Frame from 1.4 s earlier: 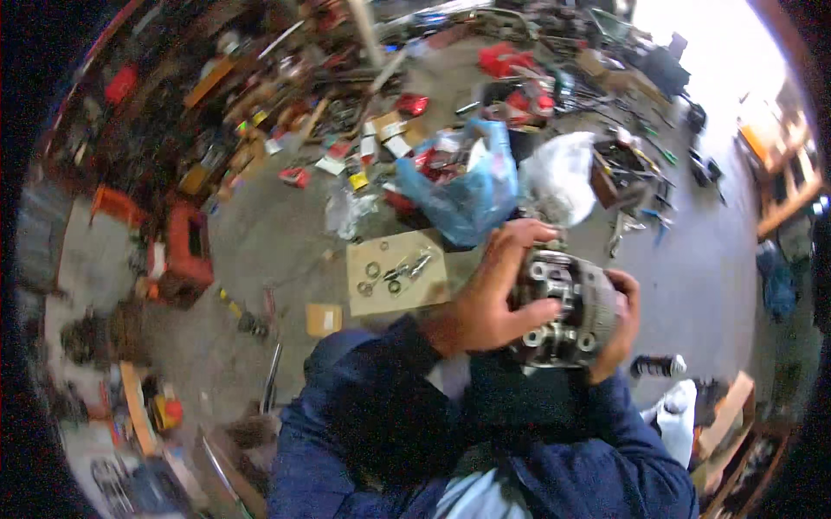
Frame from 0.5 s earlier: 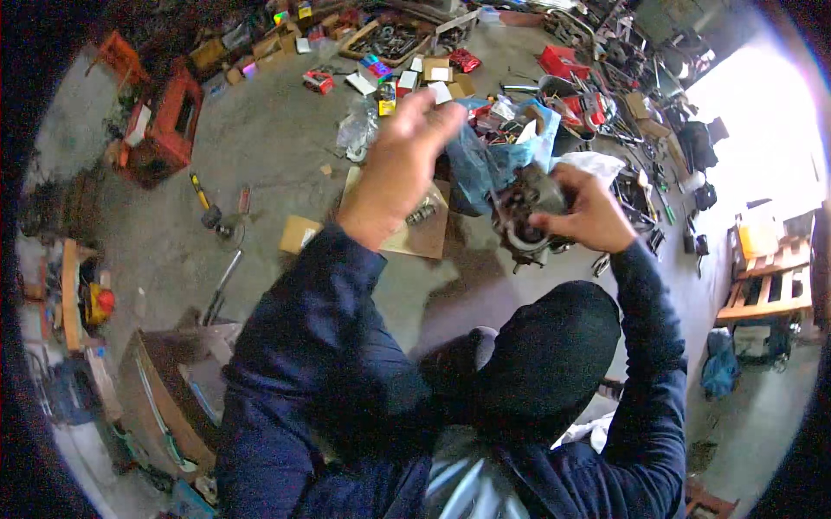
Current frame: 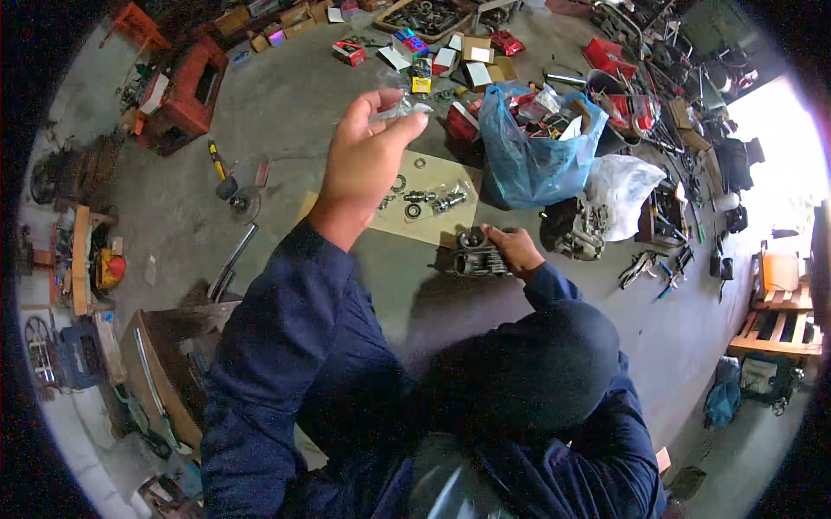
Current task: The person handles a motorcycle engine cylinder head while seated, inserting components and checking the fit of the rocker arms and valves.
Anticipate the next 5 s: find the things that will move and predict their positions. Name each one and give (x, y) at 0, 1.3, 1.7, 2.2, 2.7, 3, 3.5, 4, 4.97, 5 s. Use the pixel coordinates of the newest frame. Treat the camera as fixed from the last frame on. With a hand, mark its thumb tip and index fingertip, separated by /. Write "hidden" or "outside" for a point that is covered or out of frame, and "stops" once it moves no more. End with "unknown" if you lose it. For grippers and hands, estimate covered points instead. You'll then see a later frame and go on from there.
grey metal motorcycle cylinder head: (475, 256) (489, 249) (593, 165) (455, 118) (444, 141) (437, 157) (423, 158) (424, 157) stops
left hand: (422, 113)/(406, 96) (442, 121)/(434, 104) (496, 115)/(561, 149) (361, 145)/(449, 97) (358, 178)/(418, 108) (348, 199)/(409, 121) (346, 203)/(404, 128) (337, 200)/(415, 125) (333, 202)/(402, 125) (339, 205)/(401, 123)
right hand: (485, 229)/(486, 236) (503, 227)/(509, 242) (646, 177)/(618, 179) (517, 120)/(500, 116) (495, 166)/(472, 116) (490, 181)/(465, 137) (484, 174)/(463, 151) (484, 178)/(467, 141) (486, 170)/(465, 135) (488, 169)/(467, 134)

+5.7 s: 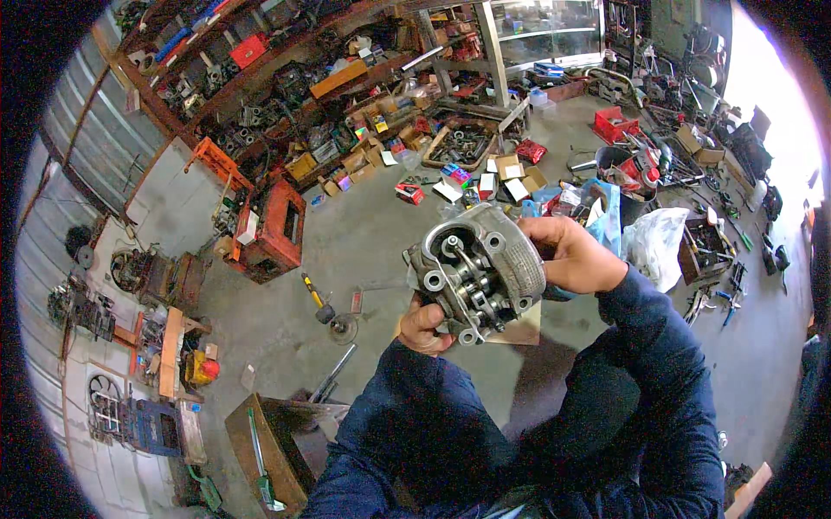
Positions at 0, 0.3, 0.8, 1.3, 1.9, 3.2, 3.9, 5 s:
grey metal motorcycle cylinder head: (476, 271) (476, 270) (476, 267) (473, 268) (457, 259) (426, 246) (412, 276) (603, 356)
left hand: (435, 312)/(459, 254) (435, 311)/(460, 256) (433, 310)/(456, 254) (435, 304)/(454, 251) (415, 294)/(440, 244) (428, 296)/(411, 263) (436, 336)/(412, 285) (576, 333)/(574, 309)
right hand: (519, 273)/(497, 249) (520, 271)/(502, 252) (517, 268)/(500, 251) (511, 264)/(492, 243) (522, 265)/(527, 251) (489, 271)/(497, 278) (488, 282)/(493, 298) (656, 373)/(653, 352)

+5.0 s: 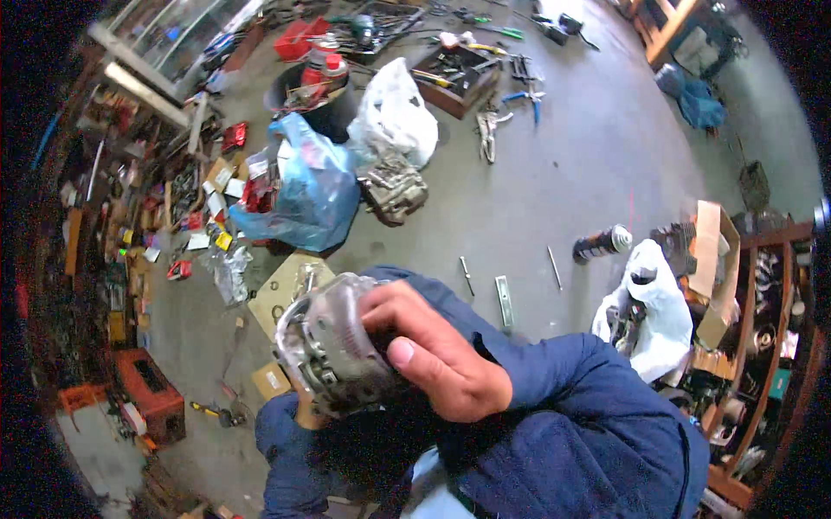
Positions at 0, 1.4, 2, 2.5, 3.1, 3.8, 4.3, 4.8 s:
grey metal motorcycle cylinder head: (338, 346) (307, 350) (294, 330) (299, 318) (306, 354) (310, 353) (308, 351) (299, 350)
left hand: (297, 345)/(315, 285) (249, 345)/(290, 287) (246, 348)/(270, 303) (247, 337)/(277, 295) (237, 373)/(269, 289) (266, 369)/(282, 284) (243, 361)/(279, 283) (243, 348)/(280, 283)
right hand: (378, 357)/(364, 324) (333, 363)/(304, 342) (308, 317)/(293, 304) (305, 297)/(297, 285) (331, 368)/(308, 351) (337, 377)/(315, 349) (327, 374)/(310, 354) (314, 374)/(289, 349)

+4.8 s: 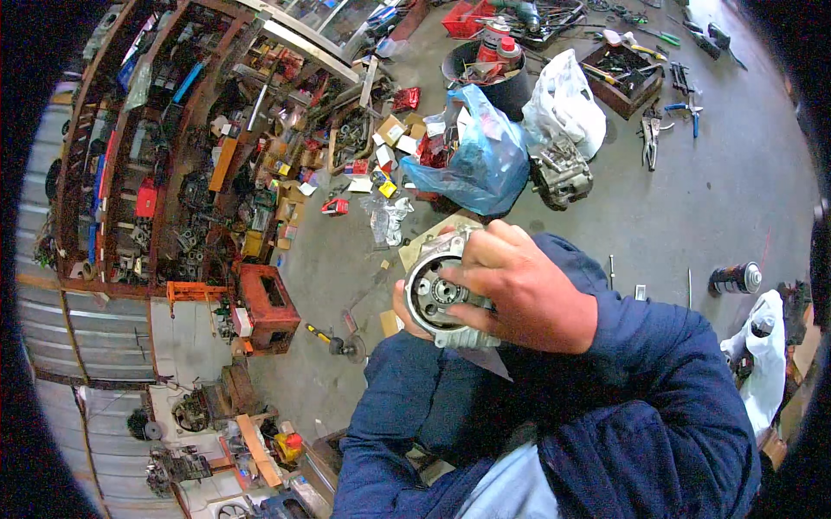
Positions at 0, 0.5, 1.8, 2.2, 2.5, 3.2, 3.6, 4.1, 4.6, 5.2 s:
grey metal motorcycle cylinder head: (454, 287) (445, 281) (452, 267) (461, 266) (469, 267) (480, 274) (480, 278) stops
left hand: (400, 273)/(450, 228) (403, 264)/(445, 232) (399, 269)/(444, 241) (404, 275)/(450, 242) (416, 281)/(455, 241) (434, 304)/(432, 235) (442, 313)/(428, 236) (442, 316)/(426, 237) (438, 315)/(423, 235) (447, 318)/(427, 233)
right hand: (464, 308)/(451, 279) (480, 290)/(457, 265) (487, 242)/(467, 237) (497, 233)/(480, 228) (515, 250)/(498, 236) (532, 275)/(515, 267) (532, 286)/(513, 274) (527, 295)/(511, 284) (500, 313)/(501, 279) (521, 301)/(511, 274)

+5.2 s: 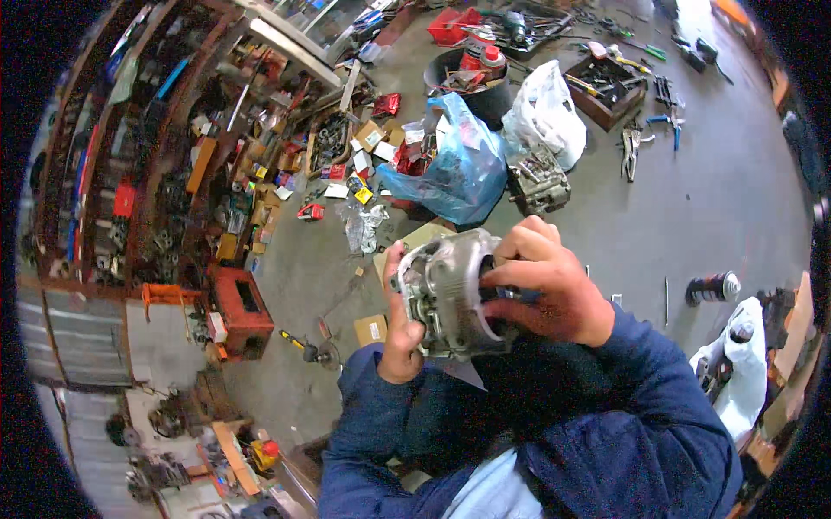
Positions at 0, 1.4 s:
grey metal motorcycle cylinder head: (454, 295) (523, 284)
left hand: (423, 328)/(404, 241) (515, 343)/(465, 225)
right hand: (498, 311)/(489, 285) (562, 285)/(554, 262)

